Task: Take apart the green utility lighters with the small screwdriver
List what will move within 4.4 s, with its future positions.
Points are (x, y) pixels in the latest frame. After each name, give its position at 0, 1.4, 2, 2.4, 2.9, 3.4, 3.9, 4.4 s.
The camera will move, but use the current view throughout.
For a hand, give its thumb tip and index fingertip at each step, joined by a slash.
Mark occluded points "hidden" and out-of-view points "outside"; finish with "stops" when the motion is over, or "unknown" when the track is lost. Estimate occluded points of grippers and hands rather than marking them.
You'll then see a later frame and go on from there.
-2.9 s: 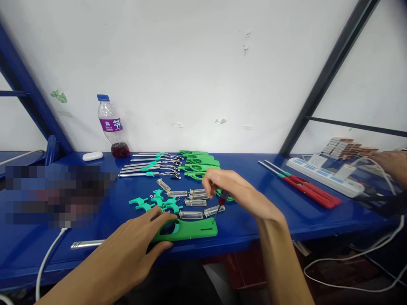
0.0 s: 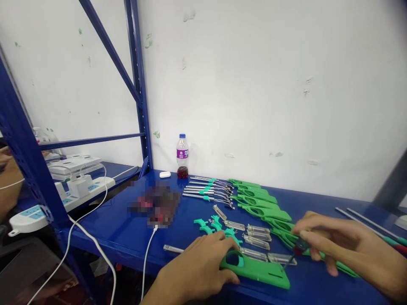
green utility lighter with metal nozzle: (247, 267) (247, 265) (244, 261) (243, 258) (246, 261) stops
small red-handled screwdriver: (298, 251) (298, 248) (299, 244) (307, 242) (308, 248) (302, 241) (297, 236) (298, 238)
left hand: (242, 291)/(241, 258) (233, 277)/(241, 256) (233, 268)/(239, 250) (231, 266)/(236, 249) (237, 266)/(241, 253) (236, 266)/(239, 251) (238, 266)/(241, 248) (237, 265)/(240, 248)
right hand: (297, 229)/(292, 235) (292, 231)/(288, 236) (297, 228)/(283, 233) (309, 231)/(293, 233) (307, 238)/(297, 233) (298, 225)/(288, 223) (292, 222)/(281, 217) (295, 245)/(296, 230)

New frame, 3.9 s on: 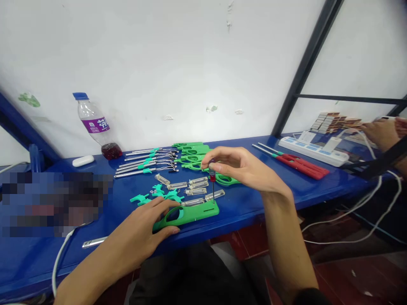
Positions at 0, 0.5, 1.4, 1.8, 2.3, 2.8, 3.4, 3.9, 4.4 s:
small red-handled screwdriver: (213, 179) (212, 181) (226, 188) (224, 189) (223, 187) (224, 187) (226, 187) hidden hidden
right hand: (208, 168)/(202, 167) (208, 188)/(212, 174) (217, 204)/(213, 205) (215, 205)/(215, 205) (219, 204)/(217, 206) (218, 203)/(215, 205) (221, 198)/(213, 201) (216, 204)/(213, 201) (216, 199)/(212, 200)

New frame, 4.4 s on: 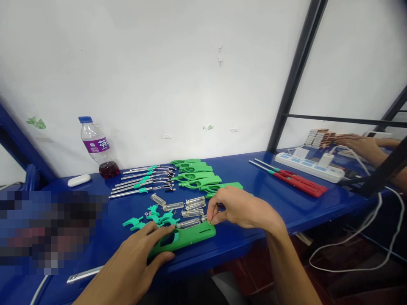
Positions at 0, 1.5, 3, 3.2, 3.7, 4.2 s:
green utility lighter with metal nozzle: (182, 238) (182, 242) (166, 213) (162, 211) (161, 206) (161, 203)
small red-handled screwdriver: hidden (221, 208) (209, 191) (210, 190) hidden hidden
left hand: (167, 244)/(172, 227) (168, 250)/(176, 233) (143, 227)/(159, 204) (139, 225)/(155, 200) (137, 222)/(149, 197) (137, 223)/(147, 199)
right hand: (214, 222)/(209, 224) (211, 226)/(211, 229) (198, 192)/(197, 198) (194, 187)/(194, 194) (189, 186)/(197, 198) (190, 187)/(191, 187)

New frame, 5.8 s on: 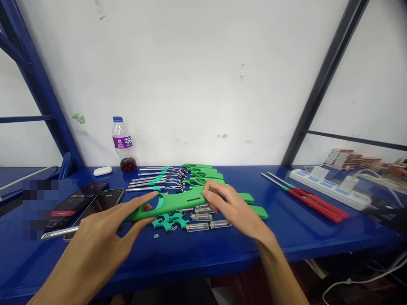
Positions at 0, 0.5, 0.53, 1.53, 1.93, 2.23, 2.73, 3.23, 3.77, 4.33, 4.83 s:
green utility lighter with metal nozzle: (168, 202) (175, 201) (175, 202) (184, 245) (185, 247) (185, 236) stops
small red-handled screwdriver: hidden (225, 207) (226, 207) (234, 211) (237, 213) (224, 209) (227, 213) (227, 213) (228, 212) (227, 214) (229, 209)

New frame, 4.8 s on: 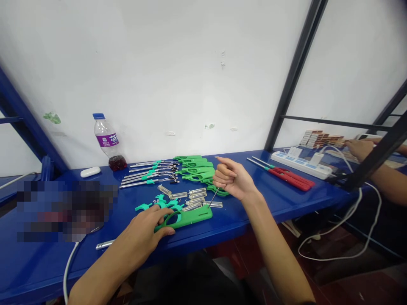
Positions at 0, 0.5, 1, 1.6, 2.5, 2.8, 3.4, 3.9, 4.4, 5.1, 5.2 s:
small red-handled screwdriver: (217, 190) (213, 188) (215, 190) (216, 188) (212, 190) (210, 188) (209, 184) (210, 185) (211, 183) (225, 196) (247, 194)
right hand: (216, 158)/(236, 176) (206, 159)/(209, 174) (211, 159)/(213, 173) (213, 157)/(218, 171) (211, 181)/(207, 183) (205, 184)/(203, 183) (205, 174)/(200, 171) (205, 178)/(201, 174) (203, 183)/(202, 180) (213, 208)/(212, 206) (214, 209)/(209, 209)

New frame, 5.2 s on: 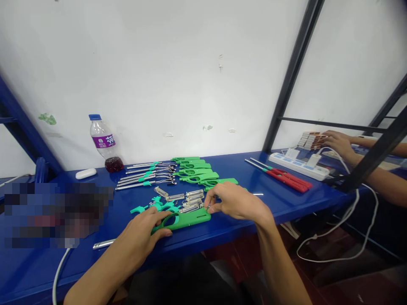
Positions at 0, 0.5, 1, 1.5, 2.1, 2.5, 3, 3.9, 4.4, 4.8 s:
green utility lighter with metal nozzle: (181, 220) (182, 221) (179, 216) (164, 207) (157, 203) (158, 206) (144, 212) (168, 193) (179, 196) (176, 211)
small red-handled screwdriver: (245, 196) (241, 193) (216, 190) (202, 187) (198, 189) (191, 197) (195, 192) (204, 181) (215, 181) (226, 191)
left hand: (169, 225)/(172, 214) (168, 226)/(173, 215) (164, 222)/(172, 213) (149, 215)/(153, 202) (141, 212)/(147, 196) (139, 212)/(149, 198) (126, 218)/(135, 206) (152, 206)/(152, 187) (153, 210)/(165, 201) (161, 220)/(168, 215)
right hand: (212, 211)/(206, 211) (207, 210)/(208, 212) (203, 202)/(206, 206) (189, 191)/(191, 198) (184, 185)/(188, 191) (184, 193)/(190, 202) (174, 200)/(177, 201) (181, 181)/(188, 193) (192, 183)/(200, 197) (203, 202)/(196, 202)

